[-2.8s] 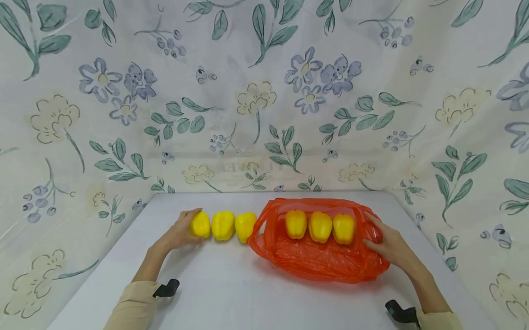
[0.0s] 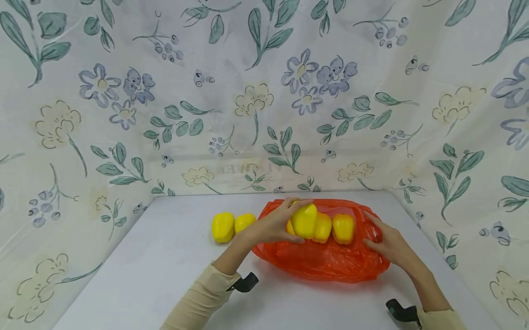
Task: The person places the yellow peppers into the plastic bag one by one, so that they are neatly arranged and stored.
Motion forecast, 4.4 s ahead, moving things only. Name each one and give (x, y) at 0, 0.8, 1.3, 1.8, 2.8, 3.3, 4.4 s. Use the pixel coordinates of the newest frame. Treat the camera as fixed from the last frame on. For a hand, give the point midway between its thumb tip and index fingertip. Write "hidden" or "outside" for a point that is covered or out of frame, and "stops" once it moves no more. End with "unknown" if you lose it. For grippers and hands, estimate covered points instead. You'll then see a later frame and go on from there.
yellow bell pepper: (304, 221) (336, 245) (347, 254) stops
left hand: (303, 222) (335, 246) (344, 255) (345, 257) (301, 223) (247, 211) (221, 224)

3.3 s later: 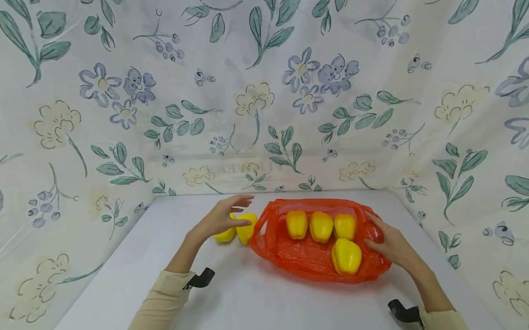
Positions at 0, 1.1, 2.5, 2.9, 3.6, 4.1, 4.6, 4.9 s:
yellow bell pepper: (224, 229) (224, 226) (222, 216) (230, 210) (257, 205) (280, 216) (298, 231) (307, 239)
left hand: (248, 211) (222, 224) (219, 215) (227, 209) (255, 206) (278, 216) (297, 231) (306, 239)

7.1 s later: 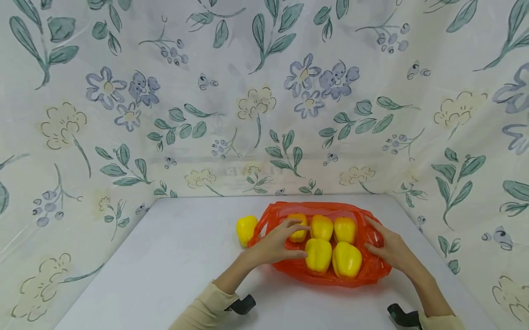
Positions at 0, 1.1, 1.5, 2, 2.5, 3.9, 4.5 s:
yellow bell pepper: (246, 230) (246, 230) (247, 227) (247, 228) (247, 228) (242, 210) (262, 208)
left hand: (303, 243) (243, 221) (243, 229) (244, 230) (245, 230) (239, 211) (258, 210)

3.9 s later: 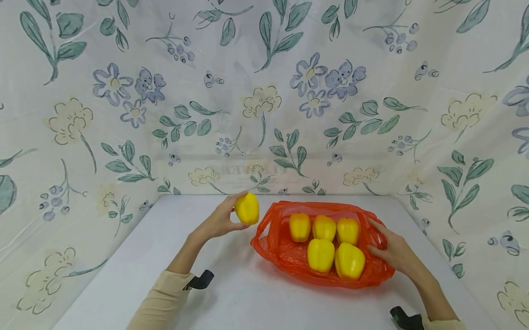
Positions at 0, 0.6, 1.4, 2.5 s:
yellow bell pepper: (246, 209) (266, 207) (291, 228) (296, 248)
left hand: (243, 209) (262, 209) (286, 229) (292, 248)

